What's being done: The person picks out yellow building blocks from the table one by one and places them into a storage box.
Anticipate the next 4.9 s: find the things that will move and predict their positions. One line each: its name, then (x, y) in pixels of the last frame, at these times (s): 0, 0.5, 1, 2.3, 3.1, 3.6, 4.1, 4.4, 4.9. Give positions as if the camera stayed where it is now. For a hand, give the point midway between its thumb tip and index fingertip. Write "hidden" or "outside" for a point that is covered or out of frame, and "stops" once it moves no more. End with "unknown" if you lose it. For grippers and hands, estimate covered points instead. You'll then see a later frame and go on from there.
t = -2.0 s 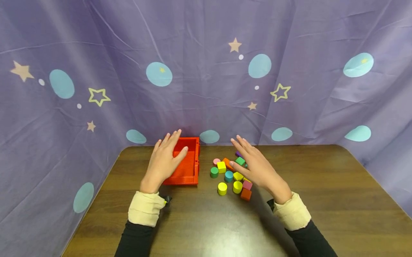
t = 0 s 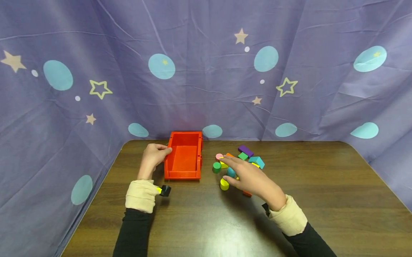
yellow cylinder block: (224, 184) (224, 184) (224, 184) (223, 186) (224, 185) (226, 176) (225, 159) (218, 149) (201, 130)
right hand: (216, 168) (216, 174) (215, 182) (216, 188) (218, 188) (219, 178) (218, 162) (211, 153) (192, 133)

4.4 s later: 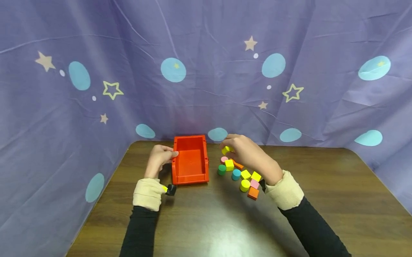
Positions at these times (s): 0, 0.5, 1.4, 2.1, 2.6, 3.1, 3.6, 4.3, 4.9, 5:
yellow cylinder block: (226, 150) (210, 131) (184, 129) (183, 143) (184, 149) (185, 152) (184, 154) (186, 158) stops
right hand: (218, 154) (202, 135) (178, 133) (177, 142) (179, 145) (179, 149) (177, 151) (179, 155) stops

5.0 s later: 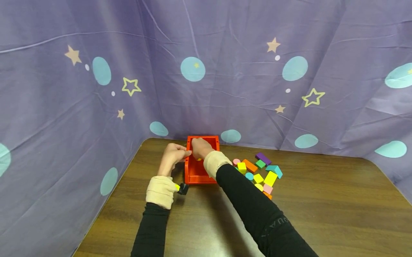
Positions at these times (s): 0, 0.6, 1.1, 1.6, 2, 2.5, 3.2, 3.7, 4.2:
right hand: (191, 155) (192, 155) (192, 153) (196, 140) (203, 130) (211, 132) (238, 146) (256, 162) (256, 179)

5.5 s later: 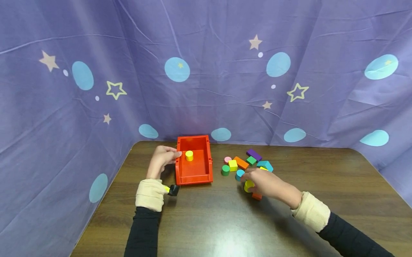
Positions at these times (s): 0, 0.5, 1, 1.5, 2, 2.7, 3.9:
yellow cylinder block: (248, 186) (248, 186) (247, 188) (247, 188) (247, 188) (247, 186) (247, 157)
right hand: (240, 188) (240, 189) (239, 190) (239, 190) (239, 190) (240, 188) (240, 160)

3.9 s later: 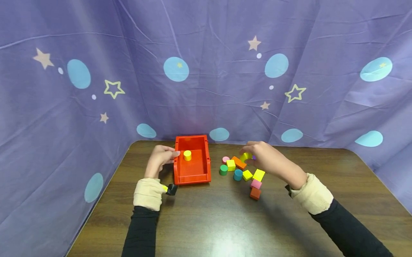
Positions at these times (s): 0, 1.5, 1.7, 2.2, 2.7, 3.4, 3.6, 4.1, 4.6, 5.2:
yellow cylinder block: (245, 156) (215, 130) (211, 128) (204, 126) (200, 125) (193, 134) (190, 139) (187, 149) (186, 157) (185, 166)
right hand: (239, 160) (207, 134) (203, 132) (197, 128) (193, 128) (186, 136) (183, 140) (181, 150) (180, 159) (179, 167)

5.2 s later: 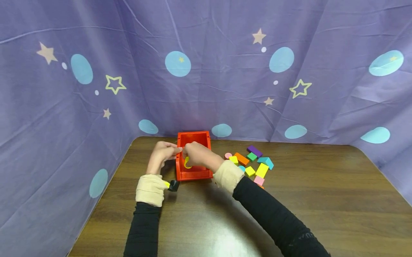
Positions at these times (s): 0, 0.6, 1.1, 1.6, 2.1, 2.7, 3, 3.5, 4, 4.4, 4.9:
right hand: (181, 163) (181, 168) (181, 168) (181, 167) (181, 168) (181, 168) (181, 168) (181, 168) (183, 159) (192, 148) (213, 147)

